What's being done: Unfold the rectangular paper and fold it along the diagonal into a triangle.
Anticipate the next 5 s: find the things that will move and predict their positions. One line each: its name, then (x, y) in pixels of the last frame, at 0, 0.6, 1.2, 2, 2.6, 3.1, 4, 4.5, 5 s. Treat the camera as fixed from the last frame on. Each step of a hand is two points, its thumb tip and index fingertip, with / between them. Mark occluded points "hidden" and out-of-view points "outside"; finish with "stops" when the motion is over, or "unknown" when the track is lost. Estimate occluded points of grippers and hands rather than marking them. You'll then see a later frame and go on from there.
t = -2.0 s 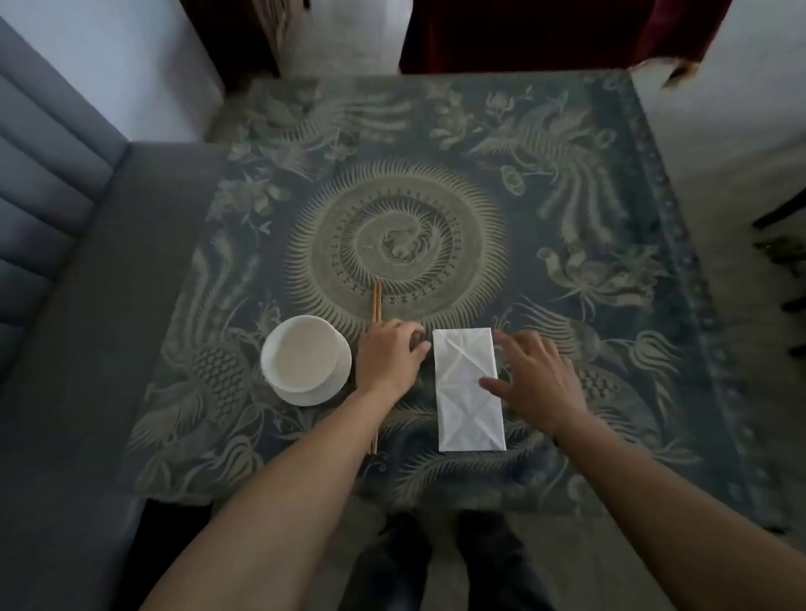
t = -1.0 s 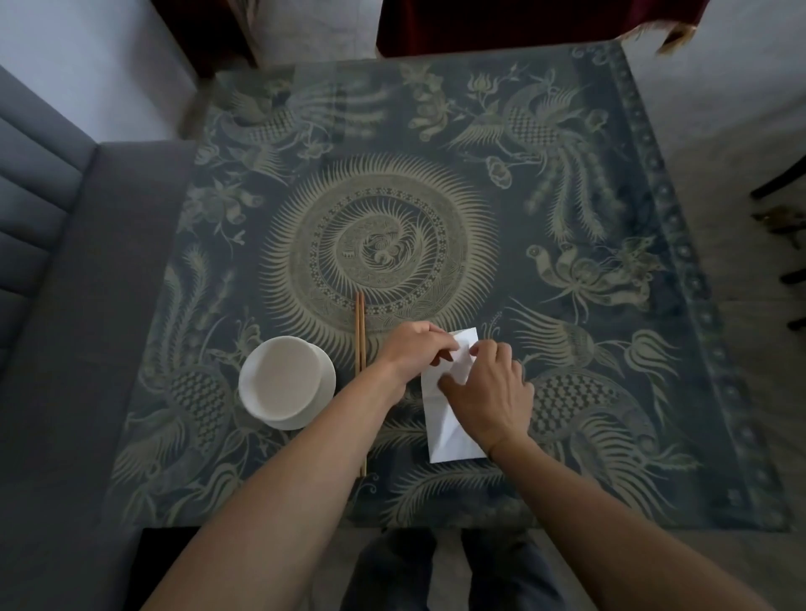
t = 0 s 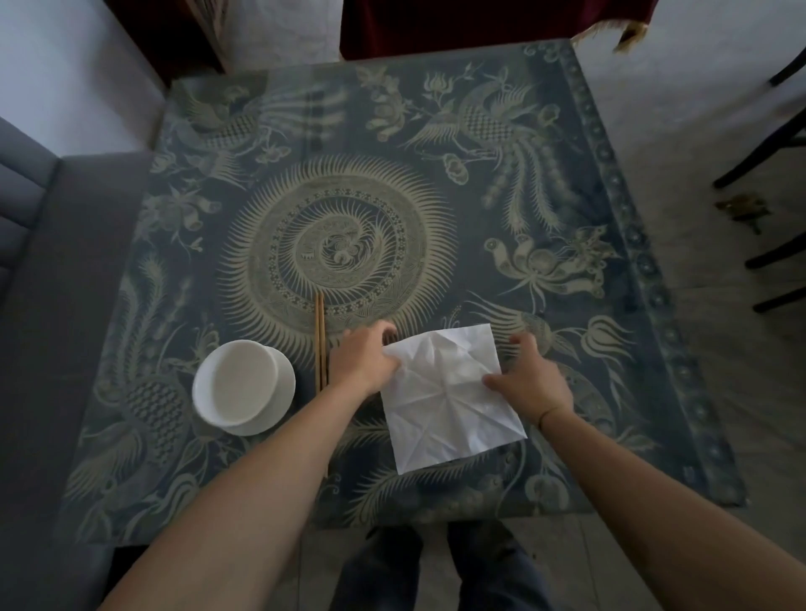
white paper napkin: (451, 398) (426, 394) (442, 390) (440, 389) (427, 420) (424, 423) (419, 439) (427, 435) (420, 437)
left hand: (394, 354)/(392, 330) (366, 342)/(367, 334) (405, 373)/(403, 337) (405, 355)/(402, 349) (369, 378)/(379, 380) (365, 388)/(373, 392) (361, 409)/(363, 414) (418, 455)/(416, 401) (389, 439)/(374, 386)
right hand: (484, 374)/(511, 340) (446, 395)/(460, 345) (472, 388)/(500, 340) (471, 363)/(478, 356) (505, 425)/(486, 404) (494, 430)/(485, 416) (489, 455)/(480, 443) (427, 457)/(445, 404) (477, 460)/(499, 410)

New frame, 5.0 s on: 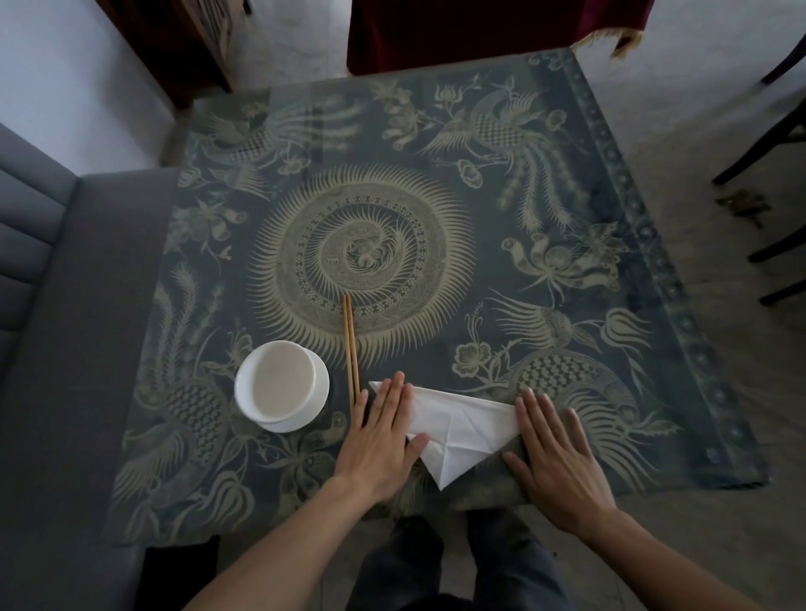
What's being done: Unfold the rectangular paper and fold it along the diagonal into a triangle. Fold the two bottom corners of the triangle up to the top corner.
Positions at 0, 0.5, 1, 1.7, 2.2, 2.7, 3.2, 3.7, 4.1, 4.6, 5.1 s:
white paper napkin: (451, 428) (472, 424) (475, 422) (474, 423) (470, 408) (466, 358) (474, 380) (475, 358) (464, 403) stops
left hand: (423, 430)/(404, 380) (425, 412)/(408, 365) (429, 422)/(413, 374) (436, 386)/(435, 358) (444, 376)/(446, 369) (459, 408)/(465, 401) (479, 415)/(480, 411) (463, 353)/(457, 356) (442, 376)/(441, 378) (439, 381)/(430, 378) (428, 382)/(432, 377)
right hand: (509, 447)/(525, 400) (525, 431)/(548, 383) (527, 446)/(541, 395) (508, 411)/(511, 384) (497, 396)/(492, 371) (491, 385)/(481, 362) (485, 433)/(483, 411) (494, 375)/(494, 382) (484, 386)/(483, 393) (477, 388)/(479, 376) (489, 388)/(487, 379)

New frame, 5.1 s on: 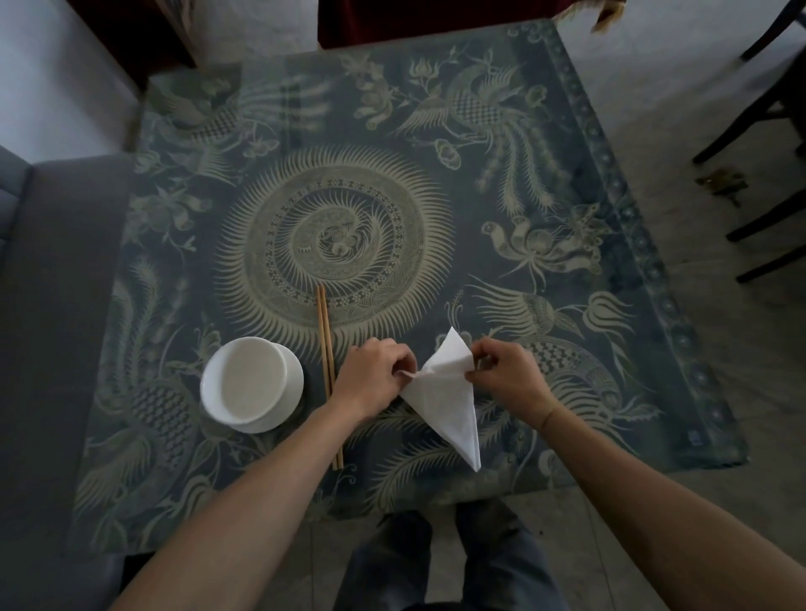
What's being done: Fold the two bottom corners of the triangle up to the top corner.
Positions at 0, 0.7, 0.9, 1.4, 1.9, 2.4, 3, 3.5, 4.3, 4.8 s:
white paper napkin: (447, 397) (449, 409) (450, 409) (449, 409) (457, 410) (449, 409) (451, 405) (444, 393) (450, 403) (430, 394)
left hand: (408, 375)/(411, 370) (400, 388)/(411, 385) (400, 388)/(410, 384) (402, 390)/(409, 386) (430, 433)/(446, 424) (461, 476)/(470, 452) (471, 453)/(478, 455) (488, 452)/(486, 450) (461, 455)/(471, 430) (443, 461)/(451, 413)
right hand: (471, 379)/(468, 370) (492, 400)/(485, 399) (482, 396)/(475, 396) (502, 426)/(480, 429) (496, 445)/(486, 430) (512, 489)/(487, 456) (515, 490)/(490, 462) (514, 494)/(488, 460) (510, 486)/(486, 458) (460, 431)/(461, 382)

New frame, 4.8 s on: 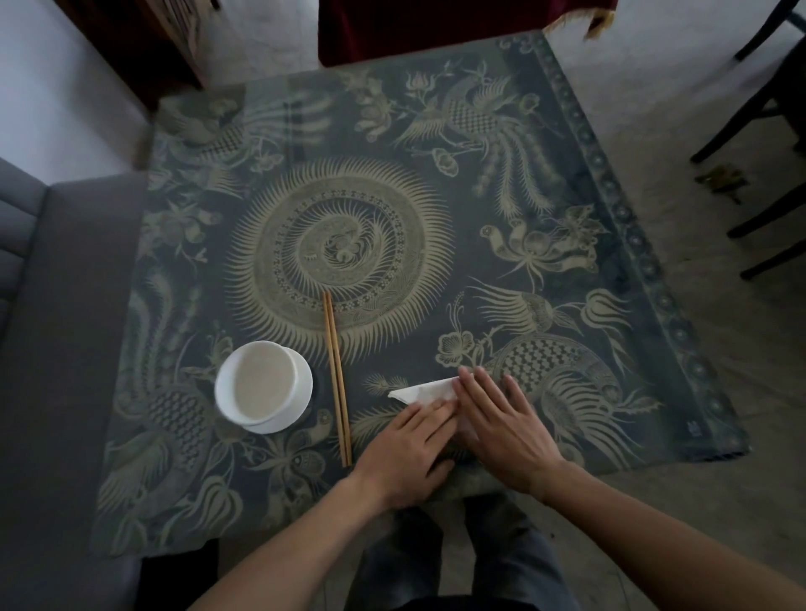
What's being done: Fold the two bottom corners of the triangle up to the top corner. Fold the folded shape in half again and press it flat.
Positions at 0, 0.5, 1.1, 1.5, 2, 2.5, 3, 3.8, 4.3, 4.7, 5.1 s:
white paper napkin: (435, 392) (442, 405) (447, 406) (460, 410) (461, 407) (465, 404) (443, 407) (455, 415) (433, 401) stops
left hand: (449, 456)/(456, 410) (426, 430)/(405, 384) (438, 425)/(418, 378) (465, 434)/(453, 379) (461, 438)/(451, 384) (463, 414)/(454, 366) (427, 418)/(407, 373) (430, 384)/(427, 379) (421, 377)/(430, 361) (418, 388)/(425, 384) (411, 436)/(424, 420)
right hand: (464, 426)/(464, 379) (459, 434)/(465, 380) (455, 437)/(468, 376) (456, 440)/(469, 378) (514, 520)/(494, 466) (474, 419)/(485, 366) (458, 429)/(464, 372) (463, 394)/(458, 368) (458, 385)/(456, 378) (465, 389)/(466, 381) (474, 428)/(455, 388)

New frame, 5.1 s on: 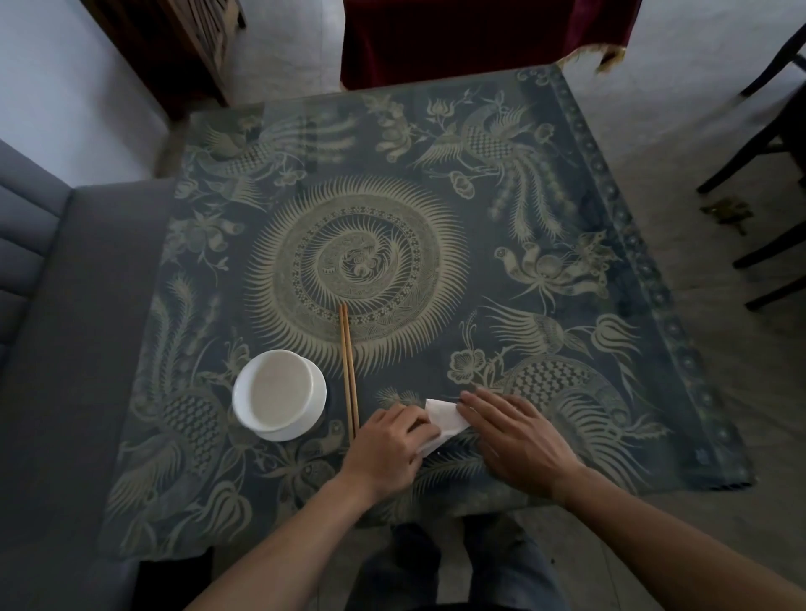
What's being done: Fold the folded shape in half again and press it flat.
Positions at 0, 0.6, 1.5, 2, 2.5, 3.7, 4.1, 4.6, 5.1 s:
white paper napkin: (445, 420) (447, 416) (440, 412) (440, 416) (448, 406) (460, 404) (442, 414) stops
left hand: (421, 450)/(434, 434) (429, 478)/(437, 430) (426, 489)/(435, 435) (428, 485)/(433, 443) (448, 457)/(446, 404) (465, 453)/(453, 399) (432, 496)/(418, 443) (436, 498)/(427, 442) (449, 450)/(447, 400)
right hand: (483, 445)/(465, 404) (471, 453)/(474, 398) (458, 471)/(457, 415) (456, 471)/(456, 413) (456, 466)/(458, 409) (464, 460)/(464, 407) stops

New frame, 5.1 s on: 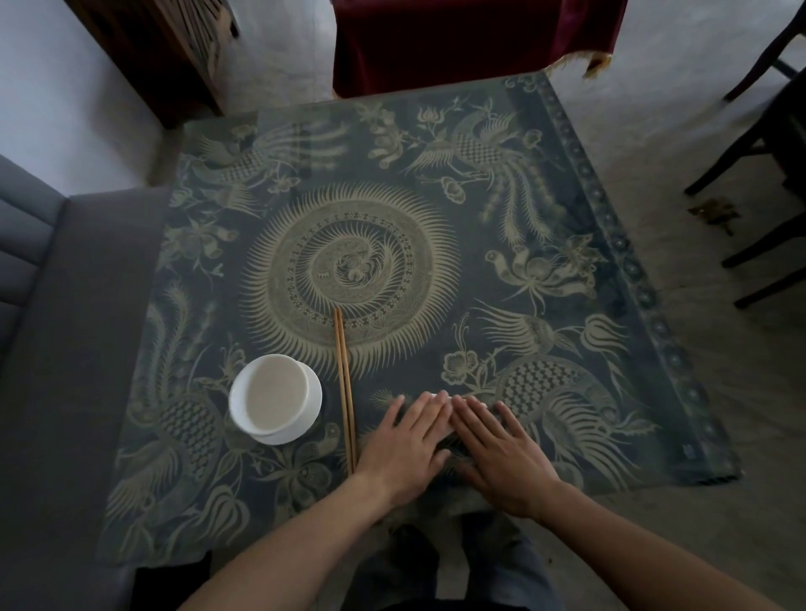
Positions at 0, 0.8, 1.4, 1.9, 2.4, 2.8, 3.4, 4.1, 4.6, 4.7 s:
left hand: (444, 451)/(441, 402) (436, 406)/(442, 387) (443, 407)/(440, 393) (434, 411)/(438, 406) (426, 408)/(441, 400) (440, 401)/(435, 394) (433, 403)/(434, 401) (430, 421)/(431, 412) (449, 473)/(443, 417) (448, 476)/(442, 418)
right hand: (455, 461)/(454, 407) (457, 421)/(467, 401) (455, 411)/(457, 399) (460, 415)/(456, 402) (465, 408)/(455, 401) (451, 417)/(455, 389) (460, 425)/(456, 407) (461, 451)/(454, 412) (470, 485)/(465, 432) (480, 497)/(468, 446)

